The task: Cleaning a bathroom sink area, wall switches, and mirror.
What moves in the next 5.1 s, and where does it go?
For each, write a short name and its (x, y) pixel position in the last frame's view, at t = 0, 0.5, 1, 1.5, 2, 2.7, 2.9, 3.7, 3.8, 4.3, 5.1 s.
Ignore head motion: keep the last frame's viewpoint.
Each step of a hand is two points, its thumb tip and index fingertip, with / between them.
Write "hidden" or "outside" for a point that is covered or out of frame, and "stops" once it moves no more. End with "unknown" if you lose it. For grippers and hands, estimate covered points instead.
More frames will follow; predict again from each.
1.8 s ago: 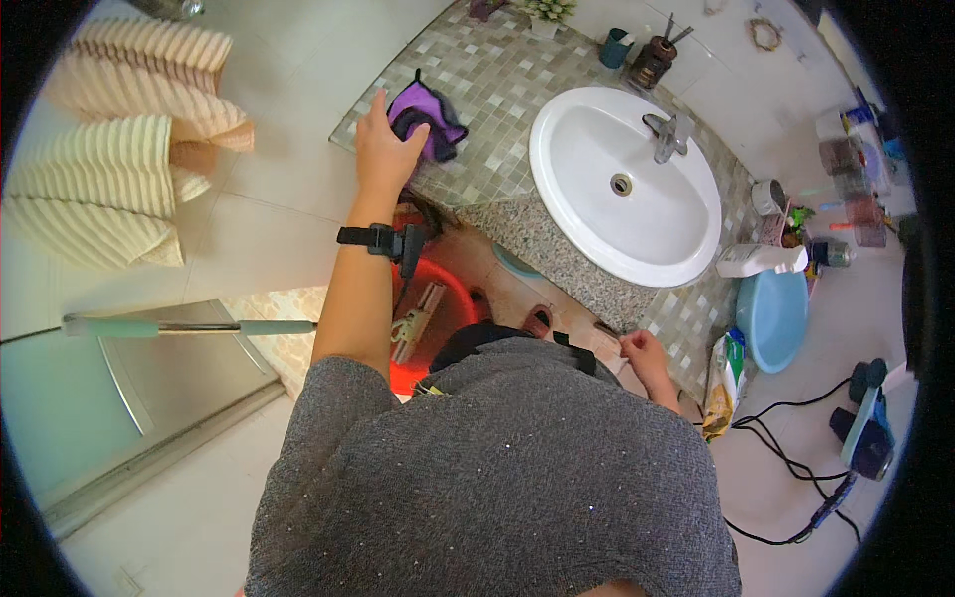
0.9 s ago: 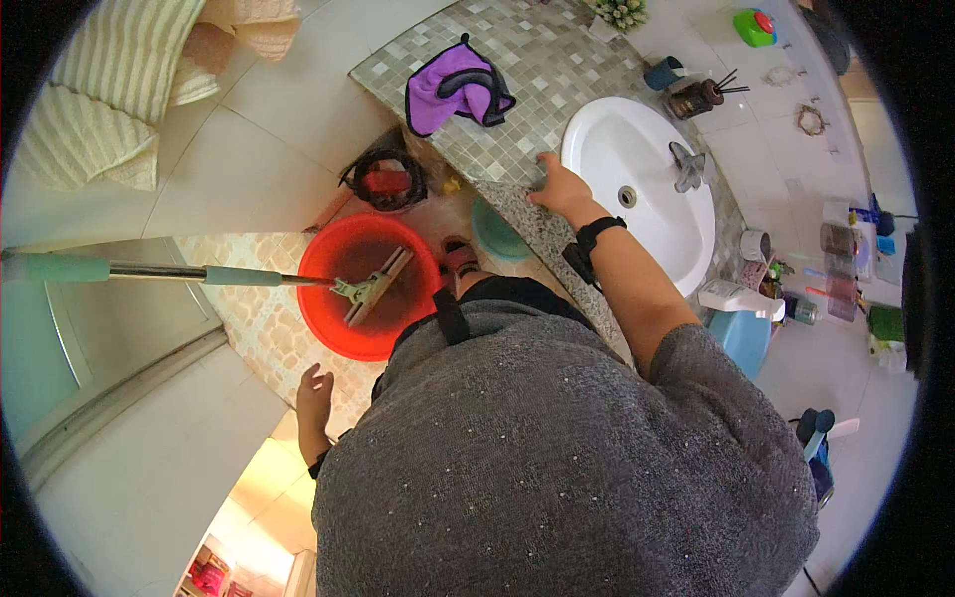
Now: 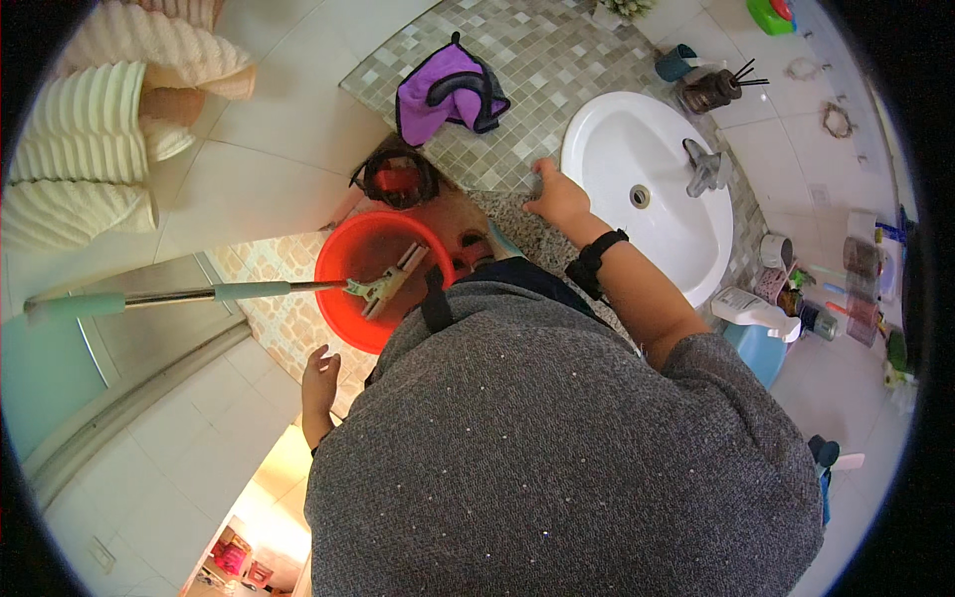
purple cleaning cloth with black trim: (449, 93) (449, 93) (449, 93) (434, 90) (386, 69) (328, 128) (363, 117) (385, 102) (388, 114) (519, 44) outside
left hand: (336, 356)/(324, 347) (341, 357)/(330, 348) (346, 364)/(333, 354) (347, 390)/(342, 395) (358, 415)/(352, 414) (360, 445)/(354, 444) (334, 401)/(328, 398) (352, 451)/(344, 449) (354, 438)/(346, 436) (341, 418)/(334, 416) (351, 444)/(348, 445)
right hand: (529, 208)/(541, 170) (528, 208)/(541, 169) (528, 205)/(537, 168) (436, 95)/(456, 58) (383, 66)/(383, 52) (326, 113)/(327, 98) (363, 106)/(364, 87) (381, 120)/(364, 104) (379, 128)/(361, 121) (509, 73)/(503, 50) outside

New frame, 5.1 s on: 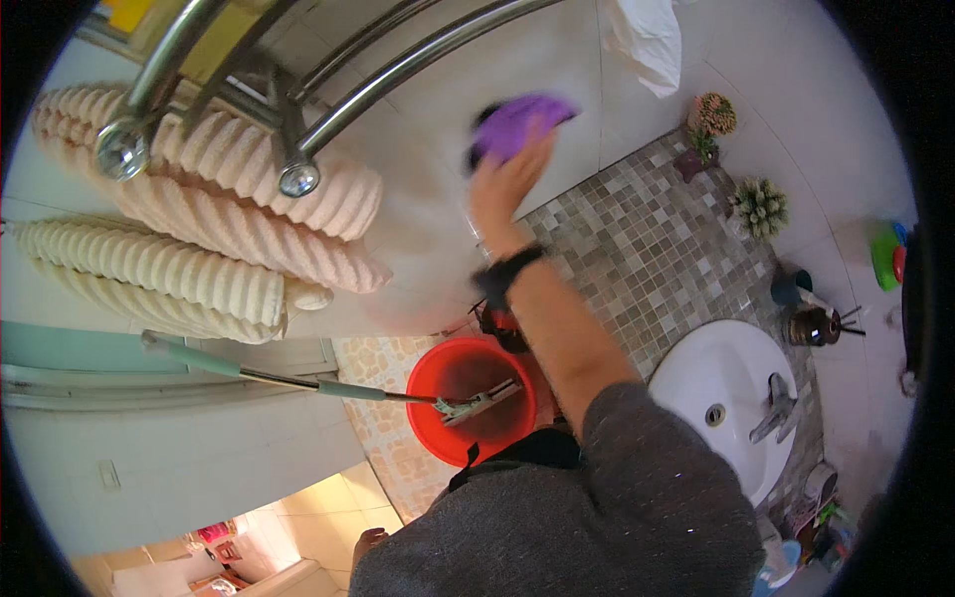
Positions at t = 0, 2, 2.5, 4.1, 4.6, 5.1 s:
purple cleaning cloth with black trim: (516, 125) (466, 332) (597, 436) (689, 411) (706, 425) (717, 445)
left hand: (381, 529)/(378, 526) (364, 532)/(359, 528) (368, 490)/(366, 484) (469, 429)/(467, 413) (486, 410)/(485, 394) (650, 427)/(648, 407)
right hand: (498, 151)/(538, 120) (467, 310)/(469, 298) (643, 413)/(630, 398) (702, 414)/(707, 398) (734, 428)/(724, 422) (744, 462)/(740, 450)

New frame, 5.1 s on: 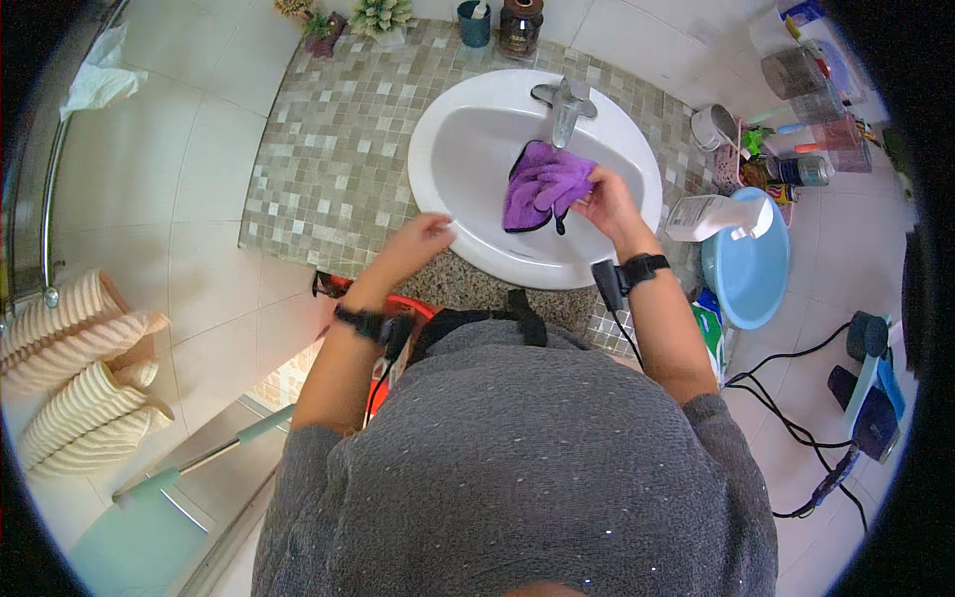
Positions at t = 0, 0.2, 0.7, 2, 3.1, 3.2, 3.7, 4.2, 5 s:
purple cleaning cloth with black trim: (545, 187) (574, 182) (562, 199) (529, 177) (591, 177) (578, 174) (501, 173) (508, 187) (549, 189)
left hand: (452, 231)/(446, 221) (514, 190)/(511, 202) (495, 154)/(482, 157) (470, 153)/(478, 160) (519, 150)/(535, 146) (506, 149)/(522, 146) (449, 162)/(453, 165) (483, 169)/(485, 173) (547, 205)/(548, 205)
right hand: (588, 174)/(574, 170) (633, 166)/(599, 156) (644, 209)/(632, 207) (588, 180)/(579, 189) (644, 173)/(632, 175) (631, 170)/(620, 173) (553, 181)/(559, 171) (536, 204)/(541, 189) (551, 200)/(560, 196)

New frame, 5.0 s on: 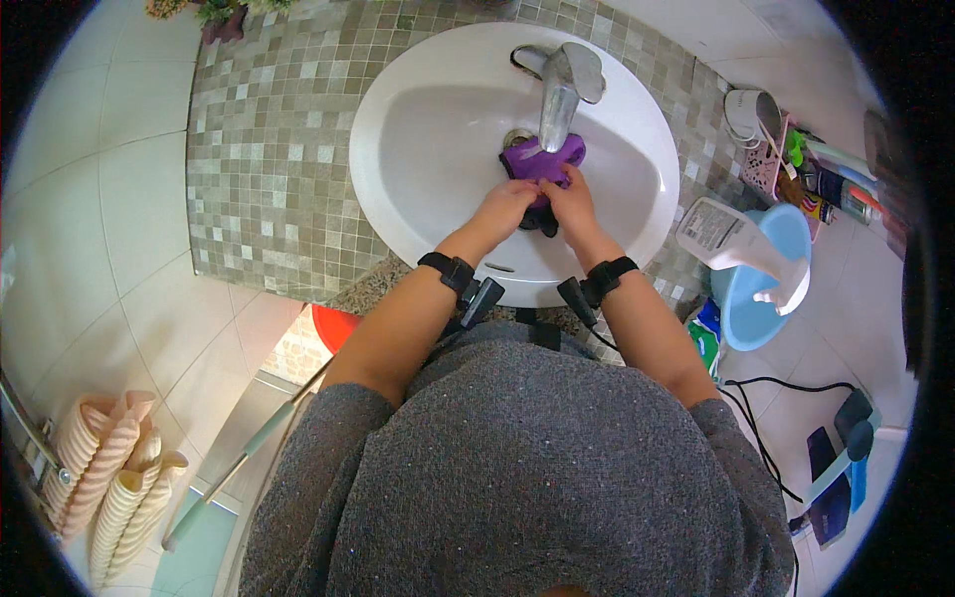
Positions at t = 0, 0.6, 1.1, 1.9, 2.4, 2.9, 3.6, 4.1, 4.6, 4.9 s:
purple cleaning cloth with black trim: (539, 166) (540, 177) (526, 159) (518, 180) (529, 164) (505, 168) (508, 171) (516, 180) (540, 175) (518, 166)
left hand: (536, 194)/(537, 187) (467, 150)/(455, 139) (546, 188)/(551, 173) (470, 172)/(465, 157) (518, 159)/(531, 158) (492, 168)/(495, 164) (484, 145)/(505, 149) (503, 149)/(515, 151) (502, 154)/(505, 151) (466, 162)/(454, 135)
right hand: (541, 179)/(553, 169) (630, 199)/(628, 169) (562, 190)/(532, 147) (554, 195)/(561, 159) (526, 159)/(530, 154) (517, 166)/(522, 162) (510, 179)/(515, 156) (504, 170)/(508, 157) (575, 157)/(575, 161) (575, 186)/(587, 159)

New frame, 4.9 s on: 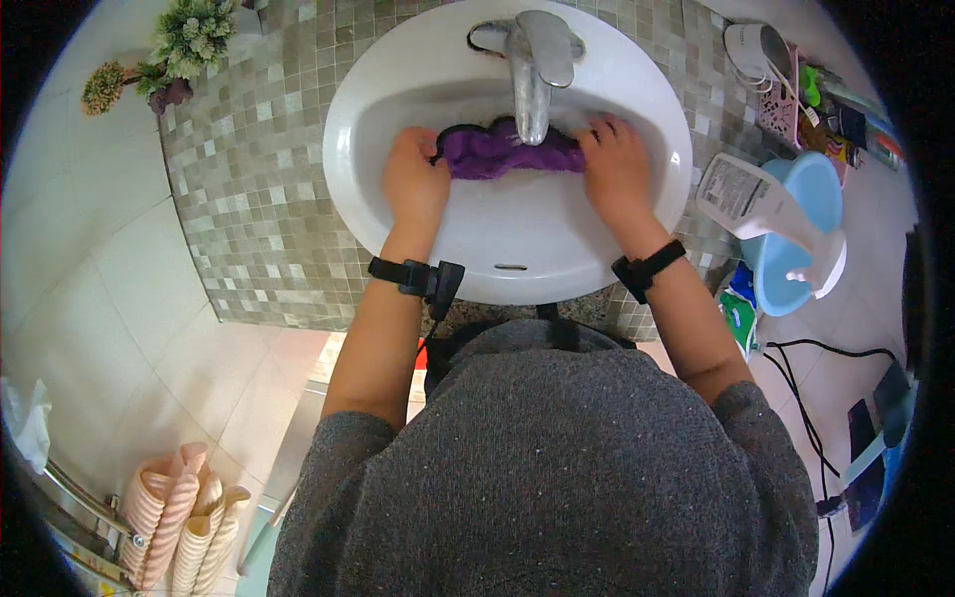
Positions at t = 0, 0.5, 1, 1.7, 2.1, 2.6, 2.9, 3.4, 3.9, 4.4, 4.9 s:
purple cleaning cloth with black trim: (509, 151) (534, 158) (518, 163) (515, 159) (512, 153) (525, 185) (505, 165) (511, 160) (513, 192) (537, 253) (479, 187)
left hand: (453, 160)/(433, 134) (487, 172)/(476, 162) (512, 152)/(533, 153) (437, 127)/(444, 127) (499, 152)/(502, 156) (496, 135)/(505, 134) (500, 131)/(501, 123) (491, 128)/(493, 125) (467, 150)/(479, 141) (514, 187)/(515, 165) (488, 122)/(467, 132)
right hand: (576, 159)/(583, 127) (569, 159)/(563, 144) (521, 129)/(527, 123) (535, 187)/(544, 172) (502, 146)/(487, 155) (529, 184)/(511, 195) (510, 189)/(519, 176) (548, 151)/(562, 97) (585, 141)/(561, 140) (594, 231)/(509, 265) (489, 239)/(501, 211)

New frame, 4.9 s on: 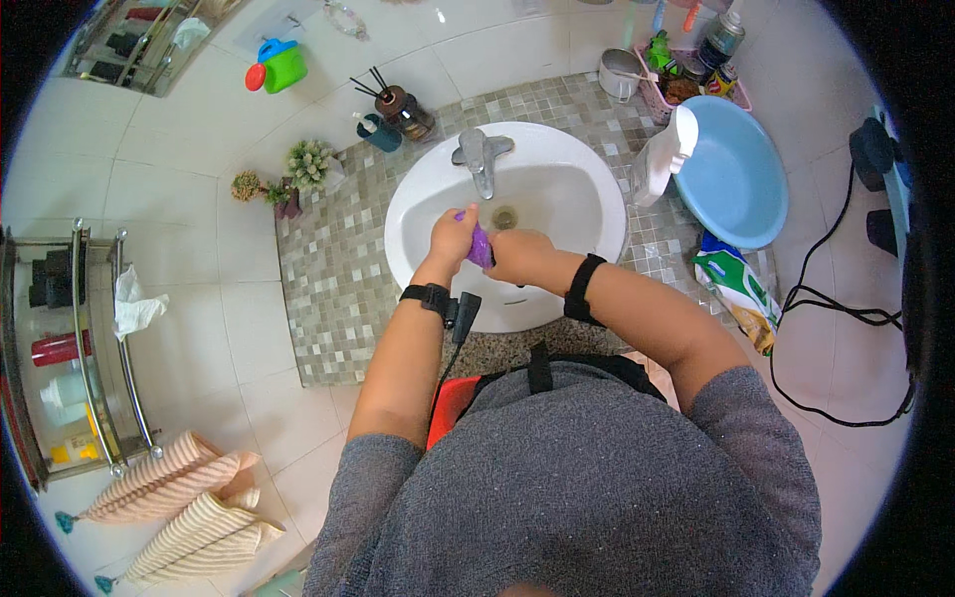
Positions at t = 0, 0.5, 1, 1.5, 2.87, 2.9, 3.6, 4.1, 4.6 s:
purple cleaning cloth with black trim: (479, 246) (474, 243) (467, 243) (480, 246) (482, 252) (480, 247) (461, 219) (473, 222) (448, 274)
left hand: (474, 204)/(470, 219) (464, 208)/(466, 224) (424, 202)/(451, 187) (465, 201)/(461, 219) (473, 266)/(472, 244) (474, 261)/(470, 241) (480, 225)/(472, 238) (487, 240)/(476, 247) (461, 293)/(455, 302)
right hand: (489, 275)/(497, 259) (496, 261)/(491, 245) (482, 231)/(456, 257) (476, 276)/(491, 273) (507, 289)/(509, 274) (507, 275)/(507, 262) (469, 199)/(463, 194) (490, 216)/(485, 198) (508, 231)/(512, 234)

